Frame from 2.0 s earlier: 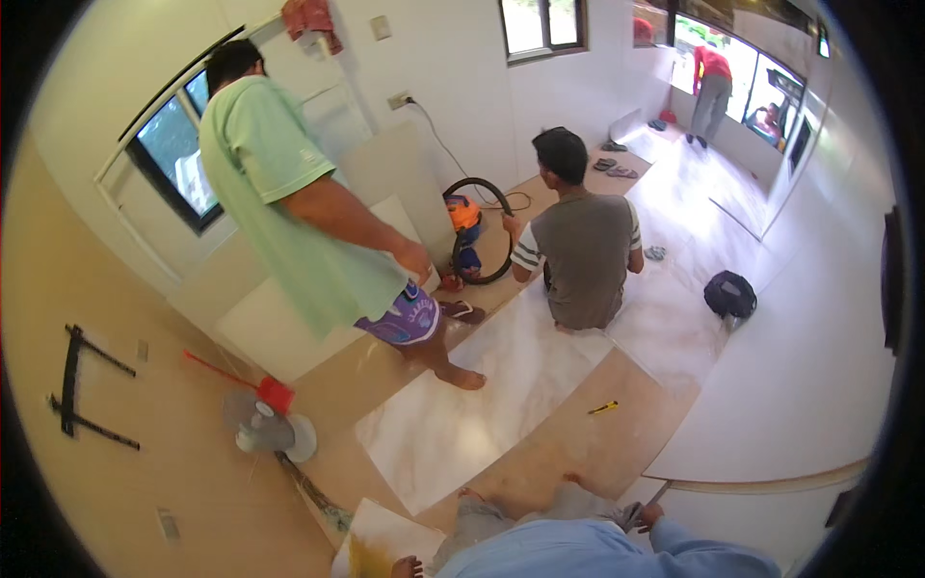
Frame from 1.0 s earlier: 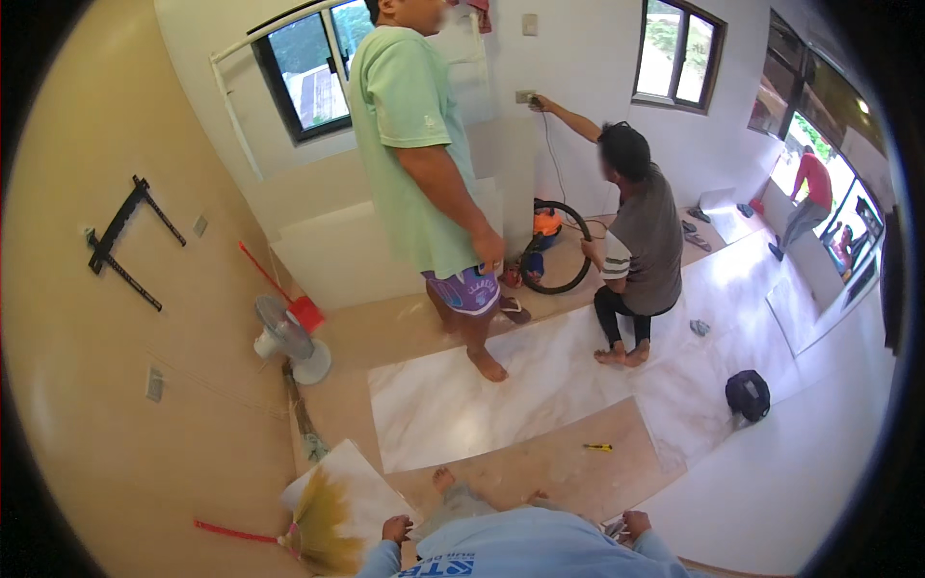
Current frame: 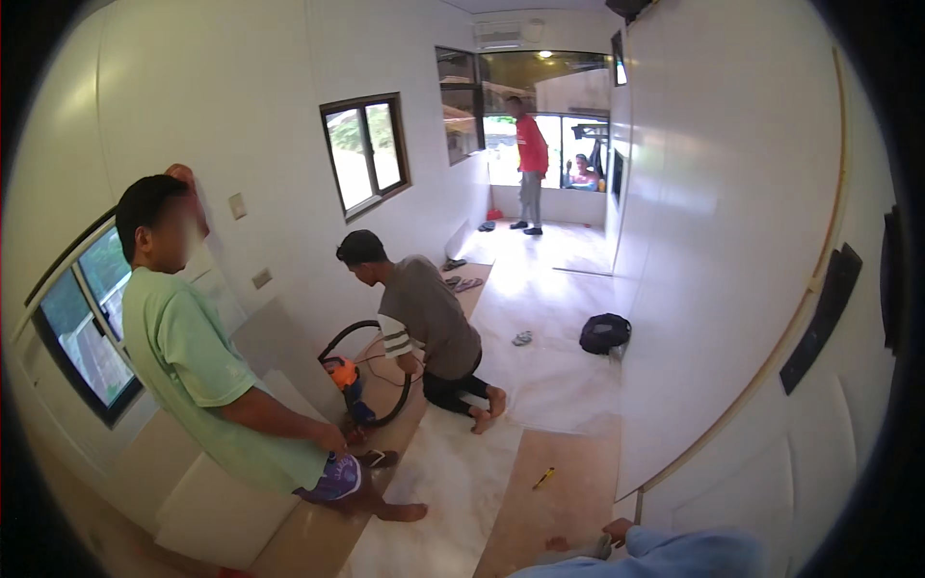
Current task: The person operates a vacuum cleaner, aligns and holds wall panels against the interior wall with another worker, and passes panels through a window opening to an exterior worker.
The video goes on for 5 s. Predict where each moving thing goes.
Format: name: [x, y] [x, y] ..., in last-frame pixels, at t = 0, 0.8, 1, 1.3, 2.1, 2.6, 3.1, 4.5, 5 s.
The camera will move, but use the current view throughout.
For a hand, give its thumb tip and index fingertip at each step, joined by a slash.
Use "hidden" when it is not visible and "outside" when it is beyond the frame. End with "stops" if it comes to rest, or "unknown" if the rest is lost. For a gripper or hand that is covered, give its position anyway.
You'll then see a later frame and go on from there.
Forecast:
left hand: outside outside outside [443, 540]/[434, 523] outside outside outside outside outside
right hand: [604, 540]/[602, 536] [603, 544]/[603, 545] [565, 527]/[568, 524] [458, 506]/[444, 515] [507, 542]/[509, 540] [580, 543]/[585, 542] [592, 557]/[594, 550] [554, 542]/[552, 540] [489, 518]/[489, 517]

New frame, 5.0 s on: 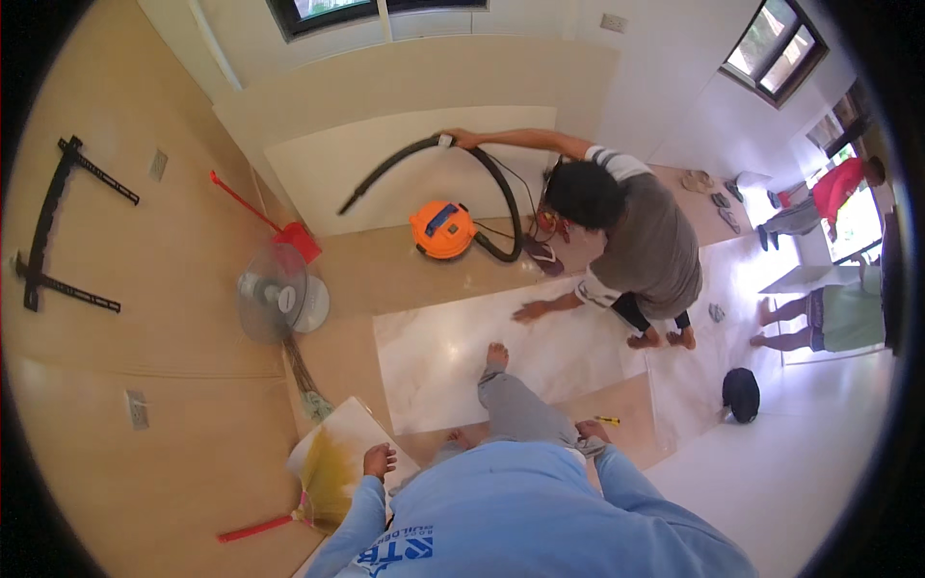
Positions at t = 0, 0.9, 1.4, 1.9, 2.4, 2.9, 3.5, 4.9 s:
orange vacuum cleaner with black hose: [442, 230] [442, 230] [442, 230] [445, 230] [449, 226] [449, 235] [426, 224] [320, 359]
left hand: [387, 442]/[391, 442] [419, 270]/[424, 269] [425, 197]/[426, 197] [429, 203]/[420, 200] [460, 190]/[460, 180] [453, 195]/[452, 188] [423, 207]/[416, 203] [304, 376]/[296, 370]
right hand: [574, 427]/[573, 424] [516, 311]/[517, 322] [456, 221]/[450, 232] [449, 211]/[452, 224] [448, 212]/[447, 220] [447, 224]/[445, 229] [431, 211]/[430, 214] [313, 362]/[313, 360]

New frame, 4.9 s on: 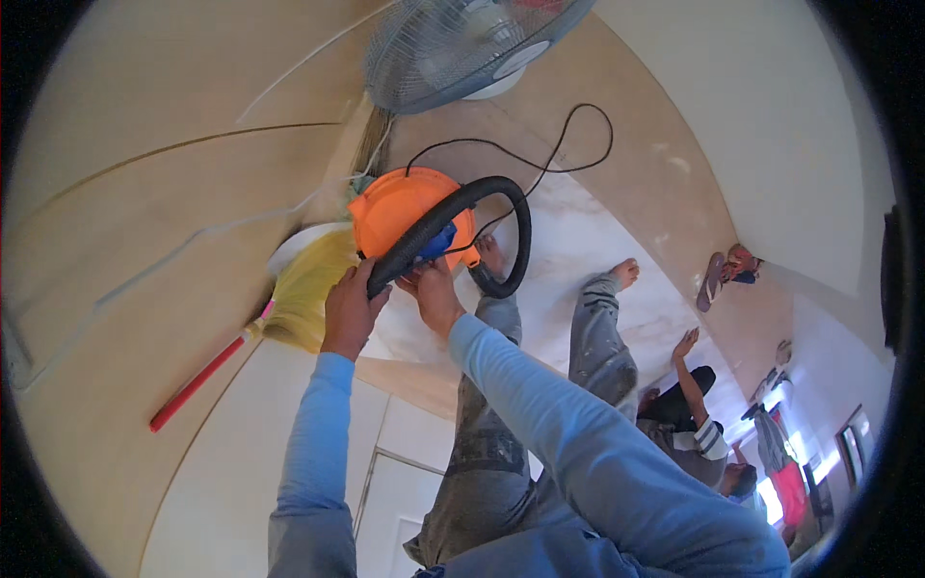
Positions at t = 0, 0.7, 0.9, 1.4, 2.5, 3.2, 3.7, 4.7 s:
orange vacuum cleaner with black hose: [413, 220] [427, 170] [411, 174] [434, 174] [425, 170] [430, 194] [424, 205] [424, 205]
left hand: [387, 291]/[372, 262] [370, 208]/[364, 186] [347, 208]/[339, 177] [376, 270]/[352, 246] [416, 185]/[409, 165] [419, 224]/[412, 197] [430, 324]/[425, 327] [592, 283]/[587, 284]
right hand: [414, 258]/[412, 245] [408, 211]/[408, 202] [435, 269]/[432, 262] [644, 371]/[642, 371] [584, 440]/[578, 442] [590, 432]/[586, 433] [628, 444]/[620, 447] [540, 495]/[539, 485]

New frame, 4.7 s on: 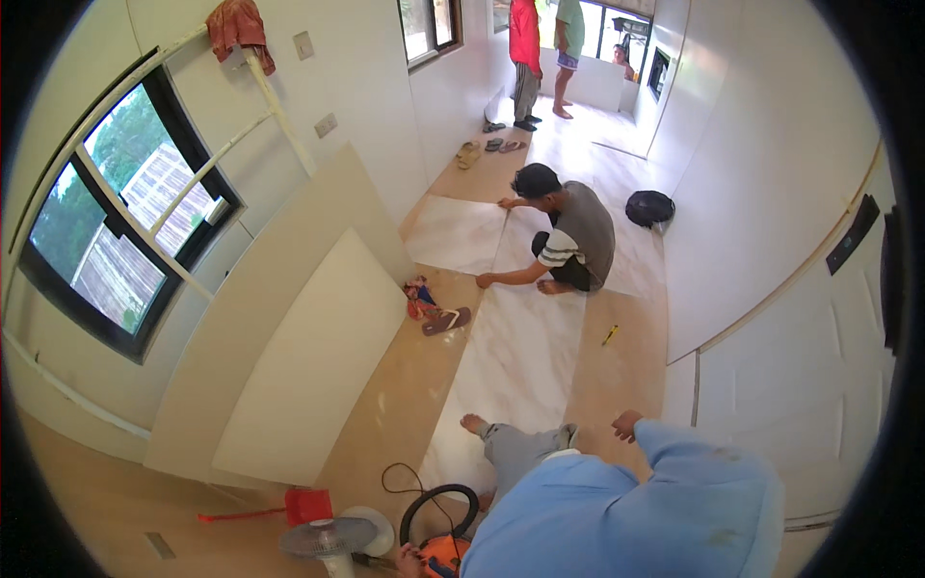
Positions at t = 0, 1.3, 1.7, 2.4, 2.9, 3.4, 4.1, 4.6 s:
left hand: [407, 539]/[412, 536] [456, 511]/[450, 506] [446, 501]/[445, 500] [426, 472]/[428, 476] [514, 382]/[492, 354] [432, 489]/[429, 486] [419, 479]/[419, 476] [283, 388]/[277, 383]
right hand: [613, 431]/[609, 432] [595, 371]/[594, 378] [599, 379]/[599, 388] [581, 392]/[582, 401] [467, 354]/[435, 378] [510, 347]/[511, 358] [528, 358]/[532, 364] [524, 369]/[525, 375]

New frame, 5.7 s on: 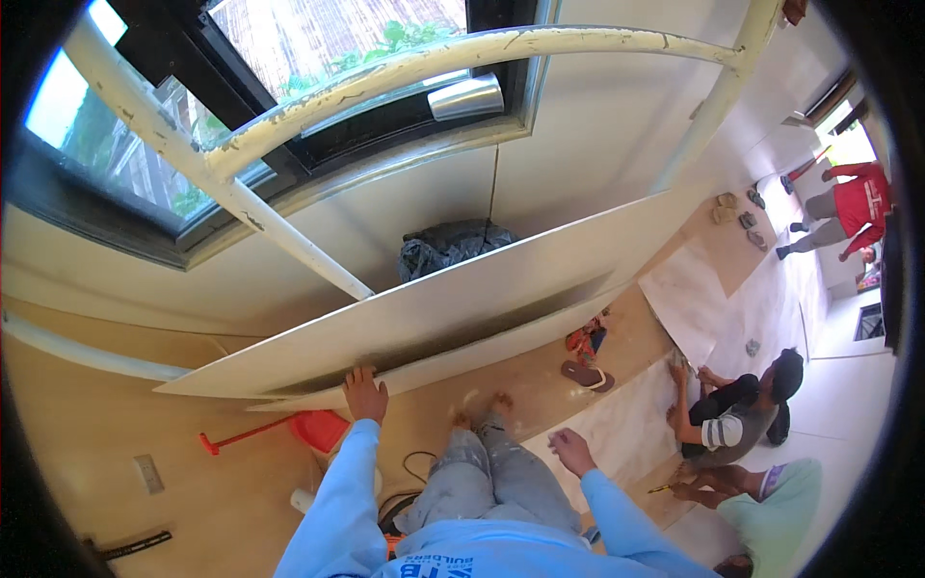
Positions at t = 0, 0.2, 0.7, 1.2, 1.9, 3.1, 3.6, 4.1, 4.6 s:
smaller white rectangular wall panel: [455, 358] [455, 378] [449, 383] [462, 393] [514, 381] [627, 459] [672, 473] [716, 480] [756, 494]
left hand: [382, 384]/[373, 372] [386, 404]/[380, 396] [390, 432]/[384, 424] [378, 442]/[375, 440] [360, 449]/[349, 443] [481, 477]/[467, 466] [565, 464]/[557, 451] [660, 481]/[654, 471] [725, 507]/[720, 501]
right hand: [551, 437]/[553, 440] [511, 411]/[514, 420] [490, 383]/[484, 404] [492, 396]/[486, 407] [495, 399]/[489, 415] [623, 465]/[614, 479] [680, 471]/[667, 484] [721, 479]/[712, 488] [760, 490]/[756, 497]

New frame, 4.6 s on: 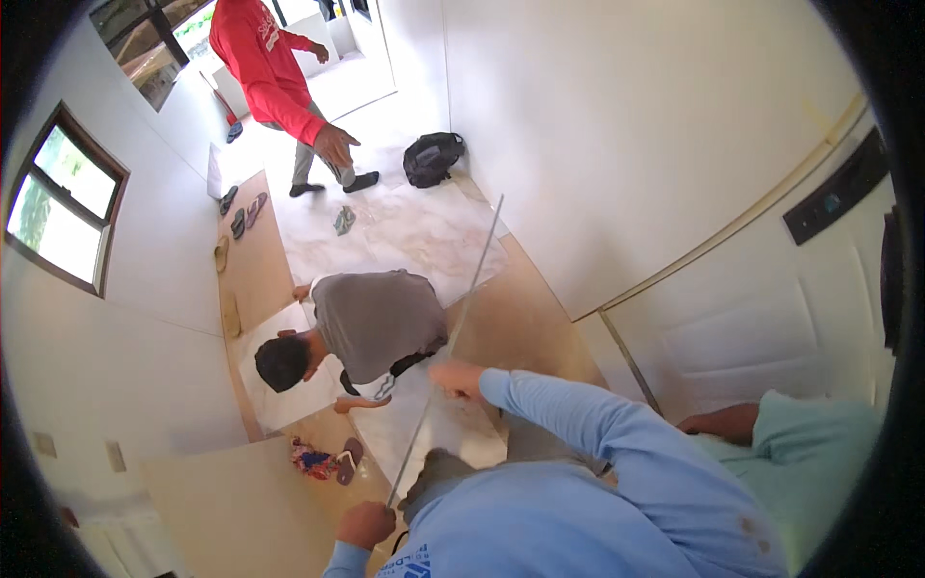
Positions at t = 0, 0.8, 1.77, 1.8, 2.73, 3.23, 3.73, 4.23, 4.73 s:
smaller white rectangular wall panel: [438, 379] [449, 210] [395, 80] [394, 80] [321, 35] stops
left hand: [389, 512]/[378, 518] [460, 302]/[445, 325] [383, 67]/[374, 82] [379, 63]/[372, 77] [423, 122]/[426, 130] [534, 353]/[535, 357] [502, 349]/[505, 348] [557, 405]/[557, 401] [532, 431]/[534, 431]
right hand: [430, 374]/[440, 385] [435, 164]/[444, 163] [473, 223]/[484, 250] [473, 227]/[482, 257] [431, 123]/[429, 136] [529, 226]/[534, 226] [481, 207]/[483, 210] [502, 249]/[504, 250] [501, 262]/[504, 264]

